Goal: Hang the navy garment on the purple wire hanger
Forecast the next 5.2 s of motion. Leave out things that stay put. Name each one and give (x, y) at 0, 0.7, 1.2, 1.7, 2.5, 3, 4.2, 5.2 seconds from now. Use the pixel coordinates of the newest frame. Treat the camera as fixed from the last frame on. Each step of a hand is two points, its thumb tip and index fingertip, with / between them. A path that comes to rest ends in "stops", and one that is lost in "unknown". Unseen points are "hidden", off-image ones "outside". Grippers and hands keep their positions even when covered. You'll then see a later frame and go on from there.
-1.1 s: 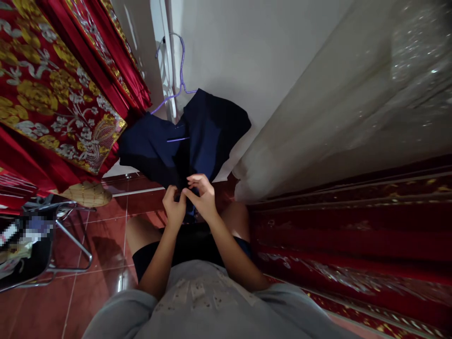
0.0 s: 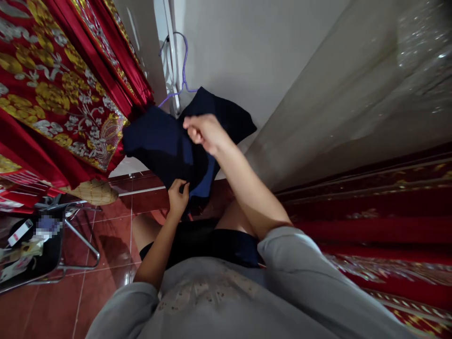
navy garment: (185, 151) (188, 152) (187, 151) (201, 140) (195, 166) (190, 166) hidden hidden
purple wire hanger: (184, 85) (184, 85) (184, 85) (184, 85) (184, 85) (198, 71) hidden hidden
left hand: (188, 183)/(189, 186) (185, 116)/(182, 123) (183, 114)/(177, 124) unknown
right hand: (181, 123)/(187, 132) (181, 112)/(191, 126) (184, 136)/(188, 146) (184, 155)/(189, 165) (188, 127)/(186, 125) (216, 126)/(231, 134) unknown

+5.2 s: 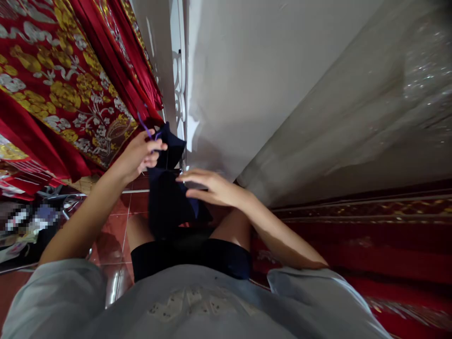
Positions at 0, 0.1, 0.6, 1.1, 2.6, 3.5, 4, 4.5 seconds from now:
navy garment: hidden (162, 193) (175, 157) (188, 164) (190, 151) (182, 150) (191, 157) (194, 144)
purple wire hanger: hidden (145, 160) (149, 84) (180, 88) stops
right hand: (189, 192)/(178, 181) (192, 172)/(188, 154) (228, 93)/(218, 110) (261, 119)/(245, 127) (185, 176)/(185, 186) (187, 109)/(188, 128) (186, 114)/(192, 133) (187, 153)/(189, 163)

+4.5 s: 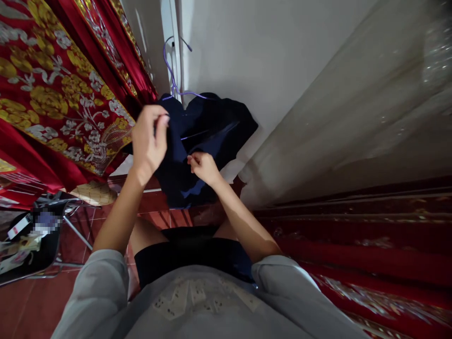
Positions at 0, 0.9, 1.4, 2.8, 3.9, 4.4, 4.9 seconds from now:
navy garment: (194, 146) (198, 148) (197, 162) (183, 174) (206, 153) (195, 160) (199, 157)
left hand: (165, 118)/(163, 120) (130, 126)/(135, 133) (169, 177)/(171, 179) (134, 157)/(136, 157) (136, 118)/(135, 124) (149, 115)/(148, 113) unknown
right hand: (187, 155)/(189, 166) (190, 173)/(192, 183) (203, 173)/(202, 177) (202, 138)/(217, 145) unknown

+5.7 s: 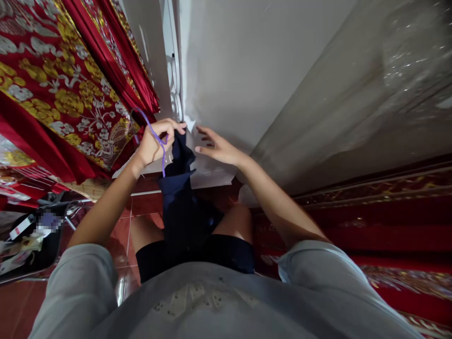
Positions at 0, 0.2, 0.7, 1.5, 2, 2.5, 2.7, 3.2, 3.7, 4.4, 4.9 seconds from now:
navy garment: (182, 202) (169, 196) (193, 157) (178, 155) (190, 151) (190, 148) (191, 149) (186, 148) (187, 156) (196, 147) (187, 193)
purple wire hanger: (162, 144) (168, 133) (205, 69) (187, 92) stops
left hand: (182, 137)/(167, 144) (203, 138)/(181, 140) (133, 143)/(148, 146) (165, 161)/(158, 154) (190, 187)/(183, 176) (194, 184)/(187, 176) (193, 185)/(187, 179) (188, 186)/(190, 183) (182, 136)/(185, 129) unknown
right hand: (195, 149)/(193, 130) (207, 136)/(203, 138) (259, 99)/(248, 109) (182, 173)/(187, 181) (189, 180)/(193, 189) (193, 182)/(195, 182) (194, 183)/(194, 186) (195, 145)/(193, 152) (190, 118)/(193, 136) (195, 169)/(193, 176) (178, 183)/(178, 178)

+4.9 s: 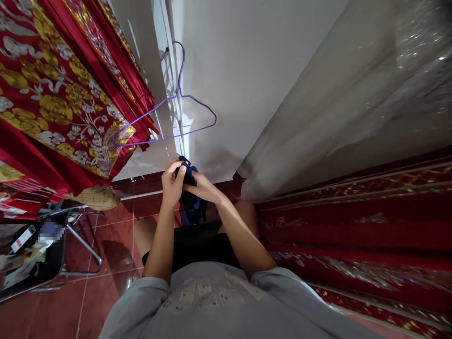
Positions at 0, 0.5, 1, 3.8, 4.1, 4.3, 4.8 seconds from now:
navy garment: (191, 196) (191, 177) (192, 176) (202, 160) (198, 156) (210, 150) (210, 133)
purple wire hanger: (179, 91) (179, 91) (198, 82) (183, 93) (186, 90) (196, 75) (218, 29)
left hand: (183, 165)/(185, 165) (171, 199)/(168, 206) (146, 152)/(147, 153) (149, 116)/(148, 109) (155, 117)/(158, 119) (180, 102)/(183, 90) (165, 112)/(168, 97)
right hand: (181, 186)/(180, 180) (190, 133)/(189, 131) (217, 137)/(230, 140) unknown

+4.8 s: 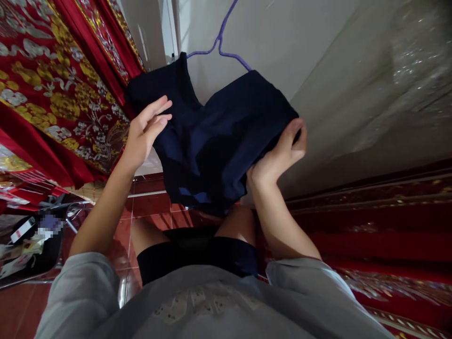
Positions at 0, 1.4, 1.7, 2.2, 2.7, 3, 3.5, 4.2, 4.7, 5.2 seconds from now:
navy garment: (208, 137) (181, 148) (184, 160) (188, 151) (188, 151) (187, 152) (187, 150) (180, 156) (186, 162) (184, 159)
purple wire hanger: (220, 41) (173, 67) (173, 95) stops
left hand: (166, 115)/(170, 100) (173, 168)/(174, 158) (182, 186)/(181, 188) (192, 182)/(181, 176) (188, 186)/(185, 181) (197, 196)/(191, 187) (189, 191)/(193, 190) (192, 196)/(193, 198) (182, 150)/(184, 141) (176, 128)/(180, 130)

